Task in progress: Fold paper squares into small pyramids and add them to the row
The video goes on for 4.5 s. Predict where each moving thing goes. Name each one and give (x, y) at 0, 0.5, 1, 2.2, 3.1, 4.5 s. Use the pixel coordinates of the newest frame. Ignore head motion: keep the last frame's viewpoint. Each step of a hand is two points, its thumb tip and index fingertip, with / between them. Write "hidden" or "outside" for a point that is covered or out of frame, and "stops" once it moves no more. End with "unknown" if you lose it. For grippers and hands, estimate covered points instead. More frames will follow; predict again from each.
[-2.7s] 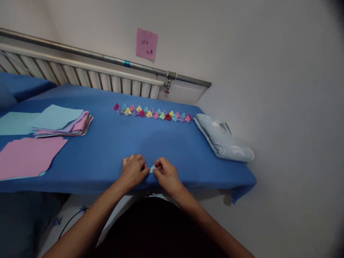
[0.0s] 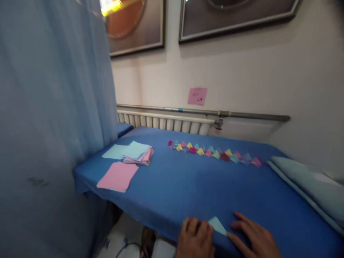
light blue folded paper: (217, 226) (221, 228) (222, 231) (227, 238) (233, 229) (229, 228)
left hand: (216, 237)/(214, 227) (213, 224)/(219, 211) (214, 226)/(220, 225) (226, 228)/(223, 226) (230, 236)/(227, 226) (226, 223)/(224, 220)

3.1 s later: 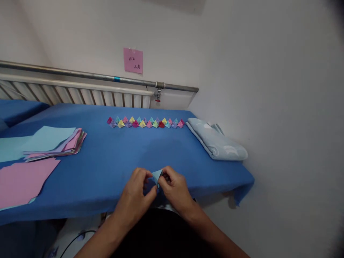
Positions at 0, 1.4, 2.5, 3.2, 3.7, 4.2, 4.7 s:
light blue folded paper: (156, 178) (154, 178) (156, 183) (156, 183) (155, 186) (149, 179) (149, 183)
left hand: (153, 184)/(152, 178) (152, 176)/(152, 174) (157, 187)/(153, 177) (158, 185)/(152, 194) (155, 179)/(151, 187) (144, 174)/(149, 174) (146, 178)/(151, 178)
right hand: (161, 177)/(161, 181) (159, 175)/(153, 175) (156, 179)/(158, 181) (156, 179)/(158, 182) (155, 184)/(155, 180) (152, 180)/(149, 171) (155, 181)/(151, 182)

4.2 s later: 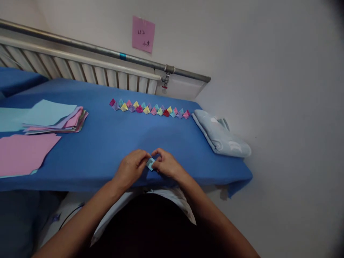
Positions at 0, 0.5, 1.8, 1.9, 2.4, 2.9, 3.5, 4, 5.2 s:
left hand: (146, 158)/(151, 159) (147, 163)/(153, 163) (149, 165)/(149, 166) (149, 165)/(148, 166) (148, 162)/(146, 164) (147, 160)/(145, 165) (146, 161)/(140, 162) (146, 161)/(142, 162) (151, 164)/(154, 162)
right hand: (153, 165)/(151, 157) (157, 167)/(153, 167) (156, 166)/(154, 168) (157, 165)/(155, 168) (157, 163)/(157, 167) (157, 162)/(158, 167) (156, 162)/(159, 165) (152, 163)/(157, 162) (159, 165)/(158, 160)

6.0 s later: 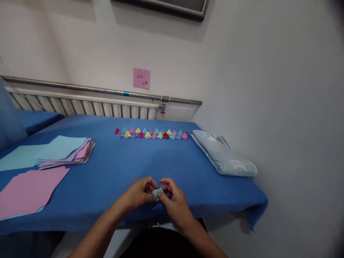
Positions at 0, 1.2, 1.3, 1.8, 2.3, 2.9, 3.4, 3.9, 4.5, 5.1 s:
left hand: (157, 198)/(155, 190) (153, 197)/(158, 197) (152, 202)/(158, 201) (153, 204)/(157, 201) (154, 200)/(155, 200) (152, 196)/(151, 198) (151, 195)/(150, 199) (151, 195)/(149, 200) (150, 205)/(158, 200) (149, 209)/(158, 200)
right hand: (159, 191)/(158, 182) (161, 197)/(154, 195) (161, 202)/(154, 199) (163, 207)/(157, 202) (163, 200)/(160, 202) (162, 196)/(161, 200) (162, 195)/(162, 200) (162, 195)/(162, 199) (162, 196)/(163, 198) (161, 194)/(159, 196)

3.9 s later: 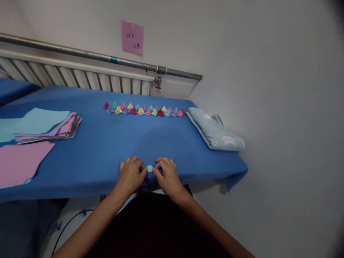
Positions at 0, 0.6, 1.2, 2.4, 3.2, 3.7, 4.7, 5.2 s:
left hand: (145, 167)/(143, 171) (143, 175)/(151, 171) (142, 179)/(151, 171) (137, 180)/(147, 170) (140, 176)/(146, 168) (148, 172)/(150, 170) (140, 170)/(142, 170) (148, 169)/(145, 167)

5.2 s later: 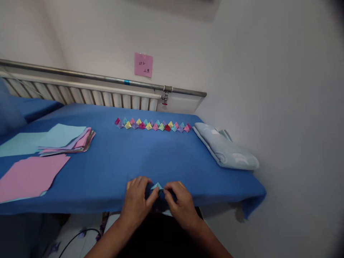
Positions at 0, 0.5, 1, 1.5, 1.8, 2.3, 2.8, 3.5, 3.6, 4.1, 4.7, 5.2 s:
light blue folded paper: (157, 188) (156, 190) (157, 189) (159, 188) (159, 190) (159, 188) (158, 189) (161, 186) (160, 185) (158, 184) (161, 186) (160, 177)
left hand: (155, 186)/(152, 184) (149, 188)/(151, 185) (149, 187)/(157, 187) (153, 187)/(157, 185) (153, 187)/(159, 185) (154, 187)/(158, 188) (154, 188)/(156, 190) (155, 187)/(156, 188) (155, 185)/(156, 187) (150, 177)/(153, 177) (157, 181)/(159, 183) (151, 178)/(155, 177)
right hand: (166, 188)/(164, 192) (168, 187)/(165, 191) (166, 189)/(160, 192) (166, 189)/(160, 190) (165, 191)/(157, 188) (164, 188)/(161, 191) (161, 186)/(160, 188) (166, 174)/(162, 176) (172, 174)/(167, 175) (171, 187)/(165, 188) (166, 186)/(162, 187) (169, 180)/(162, 179)

